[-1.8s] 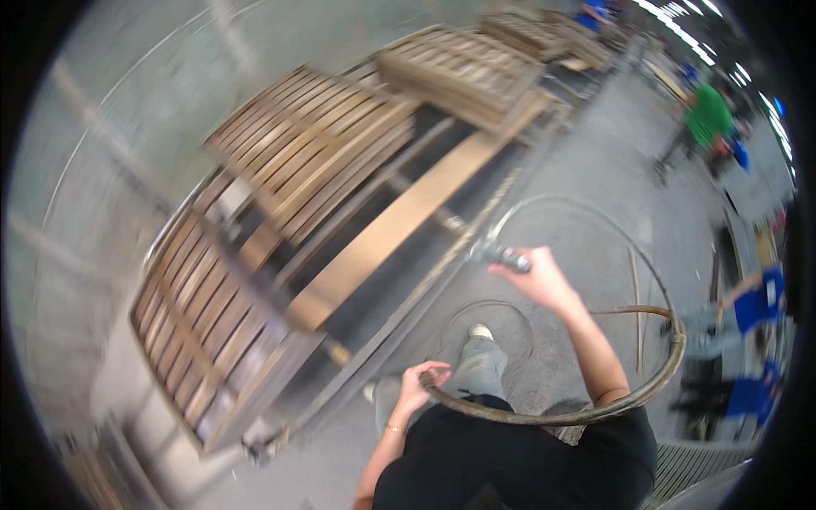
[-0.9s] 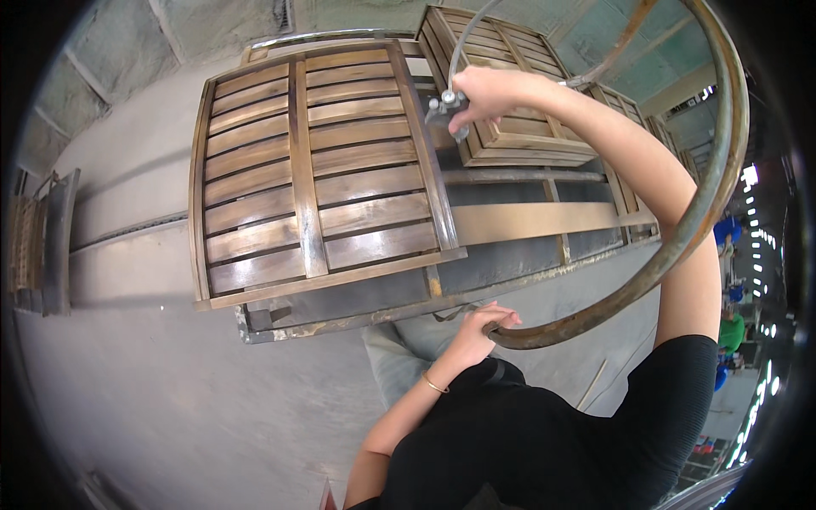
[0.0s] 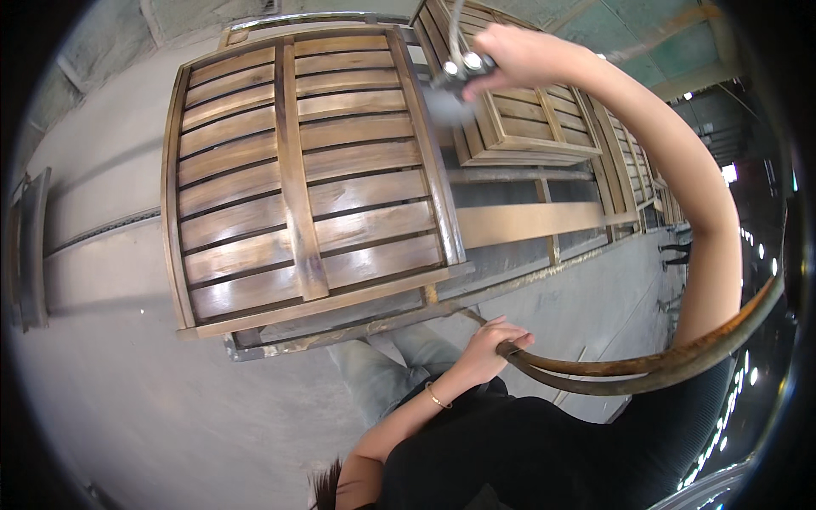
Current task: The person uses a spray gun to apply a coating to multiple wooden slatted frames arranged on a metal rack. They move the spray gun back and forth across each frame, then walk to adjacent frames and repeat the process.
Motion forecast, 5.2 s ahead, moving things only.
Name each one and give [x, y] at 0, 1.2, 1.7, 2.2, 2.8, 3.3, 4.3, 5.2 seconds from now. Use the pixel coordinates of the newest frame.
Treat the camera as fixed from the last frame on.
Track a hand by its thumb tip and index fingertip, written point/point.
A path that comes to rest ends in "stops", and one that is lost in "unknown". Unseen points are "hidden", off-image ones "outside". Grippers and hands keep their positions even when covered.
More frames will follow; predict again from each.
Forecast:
metal spray gun: [462, 73] [537, 140] [412, 15] [517, 227] [584, 258] [569, 247] [629, 106] [638, 102]
paint-stained spray hose: [689, 363] [694, 450] [692, 305] [569, 429] [583, 397] [629, 371] [701, 339] [686, 341]
left hand: [529, 339]/[527, 339] [544, 354]/[542, 351] [503, 335]/[505, 338] [493, 365]/[498, 358] [531, 348]/[536, 339] [583, 327]/[591, 319] [645, 312]/[649, 307] [614, 308]/[617, 302]
right hand: [473, 91]/[486, 61] [553, 160]/[553, 128] [422, 27]/[436, 19] [511, 241]/[519, 225] [578, 265]/[577, 267] [570, 257]/[567, 255] [627, 92]/[620, 101] [638, 80]/[635, 91]

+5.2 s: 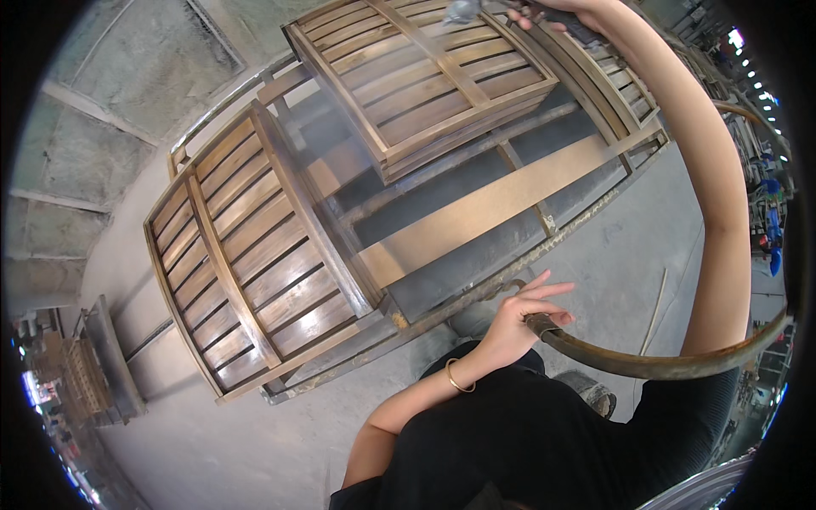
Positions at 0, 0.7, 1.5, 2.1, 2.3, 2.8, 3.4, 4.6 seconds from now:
metal spray gun: [497, 10] outside outside outside outside outside [650, 198] [650, 184]
paint-stained spray hose: [689, 367] [700, 249] [643, 155] [626, 129] [589, 113] [627, 143] [603, 370] [617, 363]
left hand: [567, 328]/[572, 318] [558, 279]/[571, 270] [533, 256]/[539, 236] [489, 225]/[489, 220] [495, 215]/[501, 208] [497, 219]/[500, 214] [511, 272]/[507, 280] [562, 266]/[553, 271]
right hand: outside outside outside outside outside outside [642, 192]/[643, 200] [644, 178]/[646, 179]

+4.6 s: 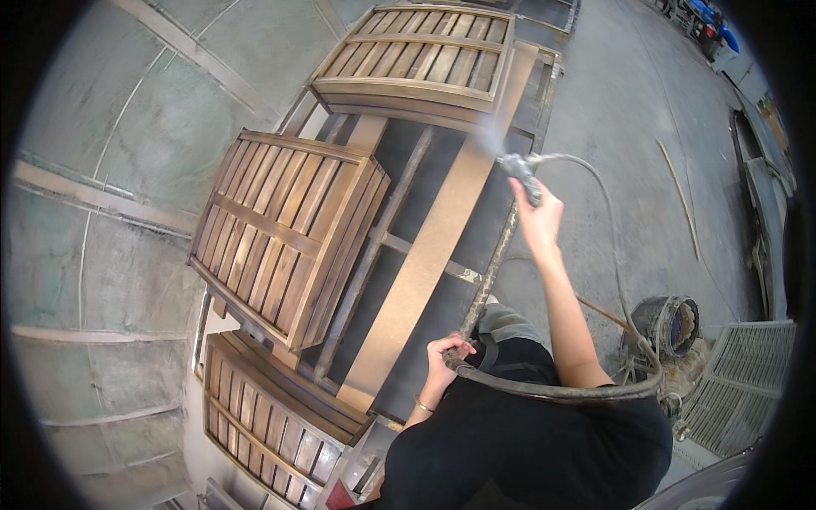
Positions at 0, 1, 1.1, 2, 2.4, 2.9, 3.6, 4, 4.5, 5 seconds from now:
metal spray gun: [523, 176] [619, 213] [624, 218] [684, 235] [691, 164] [467, 17] [313, 58] [399, 65] [294, 46] [382, 49]
paint-stained spray hose: [587, 394] [598, 412] [602, 409] [734, 143] [689, 167] [643, 53] [514, 34] [552, 22] [503, 20] [560, 21]
left hand: [470, 342]/[466, 349] [497, 338]/[494, 335] [497, 332]/[493, 332] [747, 106]/[732, 107] [631, 106]/[620, 116] [578, 100]/[565, 122] [546, 108]/[553, 126] [545, 100]/[548, 121] [531, 100]/[535, 117] [543, 95]/[542, 112]
right hand: [507, 181]/[516, 172] [604, 220]/[609, 225] [611, 221]/[612, 228] [692, 220]/[685, 225] [688, 152]/[683, 158] [485, 23]/[480, 22] [321, 66]/[321, 65] [409, 67]/[409, 72] [304, 55]/[302, 53] [395, 51]/[391, 54]

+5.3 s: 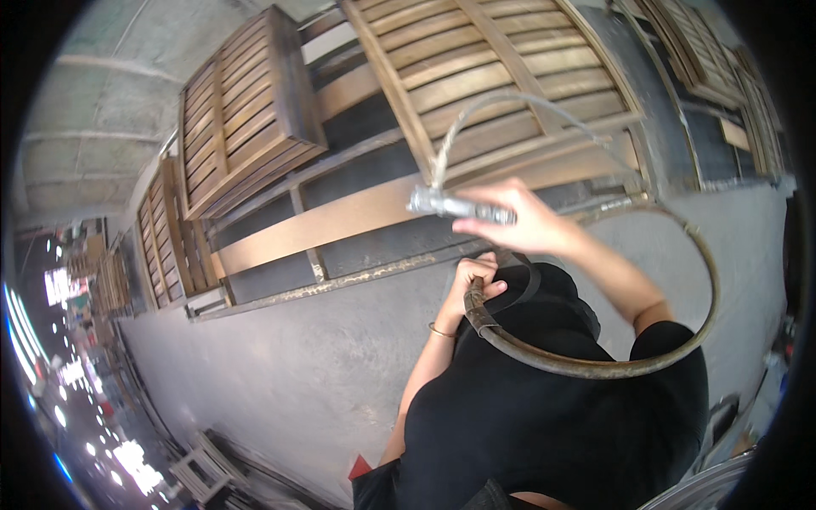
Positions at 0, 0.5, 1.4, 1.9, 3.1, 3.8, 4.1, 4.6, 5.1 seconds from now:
metal spray gun: [459, 207] [608, 261] [683, 278] [547, 220] hidden [609, 46] [636, 32] [581, 13] outside
paint-stained spray hose: [618, 370] [581, 451] [584, 473] [615, 470] outside [585, 509] outside [632, 462] [655, 417]
left hand: [509, 283]/[474, 285] [531, 352]/[510, 330] [538, 404]/[521, 385] [551, 382]/[524, 367] [485, 387]/[462, 376] [524, 351]/[491, 338] [530, 333]/[496, 323] [540, 313]/[508, 303] [549, 291]/[517, 284]
right hand: [459, 226]/[455, 199] [601, 270]/[608, 265] [671, 280]/[668, 276] [534, 255]/[557, 214] [617, 1]/[637, 2] [606, 45]/[628, 54] [631, 31]/[656, 25] [574, 1]/[592, 3] outside

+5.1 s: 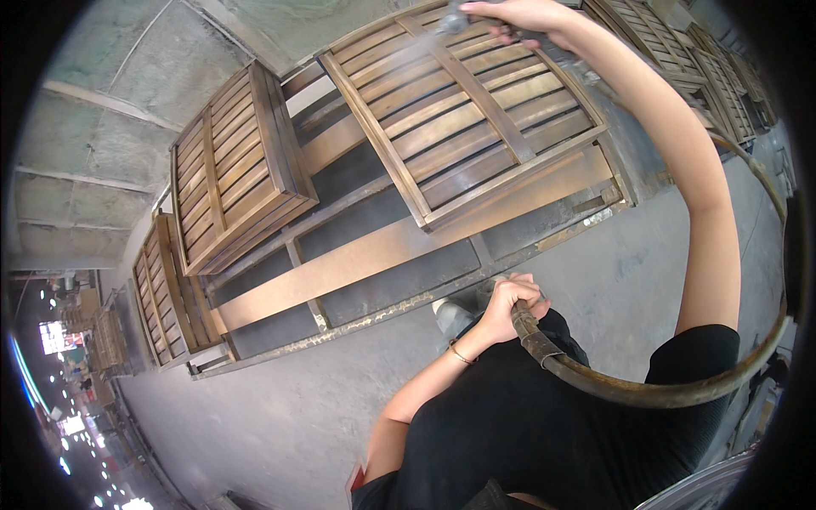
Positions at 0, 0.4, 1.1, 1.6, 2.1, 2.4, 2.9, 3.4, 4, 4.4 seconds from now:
metal spray gun: [474, 18] outside outside outside [382, 7] [481, 56] [680, 106] outside [644, 94] [651, 123]
paint-stained spray hose: [669, 395] [658, 390] [660, 311] [656, 277] [684, 267] [723, 281] [699, 413] [750, 390] [766, 274] [770, 193]
left hand: [545, 306]/[514, 305] [525, 296]/[495, 299] [501, 294]/[478, 306] [487, 308]/[466, 326] [536, 296]/[515, 315] [598, 285]/[578, 299] [672, 332]/[654, 319] [676, 344]/[659, 325] [701, 257]/[689, 247] [726, 204]/[720, 197]
right hand: [469, 9]/[481, 17] outside outside outside [383, 16]/outside [500, 83]/[502, 60] [684, 134]/[684, 102] [615, 28]/[622, 12] [629, 16]/[628, 6] [656, 129]/[654, 127]

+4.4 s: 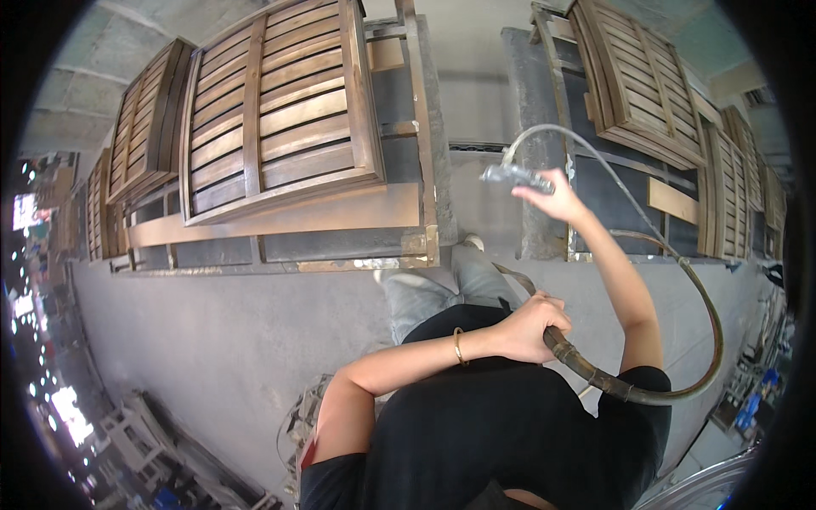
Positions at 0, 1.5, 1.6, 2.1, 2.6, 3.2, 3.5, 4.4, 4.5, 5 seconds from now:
metal spray gun: [515, 177] [512, 74] [516, 119] [516, 6] [603, 185] [574, 156] [547, 109] [528, 34] [538, 55] [548, 22]
paint-stained spray hose: [657, 397] [704, 275] [705, 273] [682, 282] [617, 354] [586, 403] [445, 68] outside outside outside
left hand: [553, 351]/[540, 339] [598, 282]/[578, 274] [601, 280]/[583, 273] [569, 274]/[550, 275] [516, 251]/[490, 251] [485, 270]/[457, 269] [450, 240]/[443, 243] [434, 224]/[426, 242] [427, 227]/[418, 244] [443, 227]/[435, 242]
right hand: [516, 188]/[523, 184] [523, 89]/[512, 72] [528, 127]/[515, 109] [512, 19]/[510, 16] [599, 181]/[591, 186] [574, 169]/[584, 163] [561, 129]/[555, 114] [522, 48]/[516, 41] [534, 81]/[525, 68] [535, 42]/[529, 36]

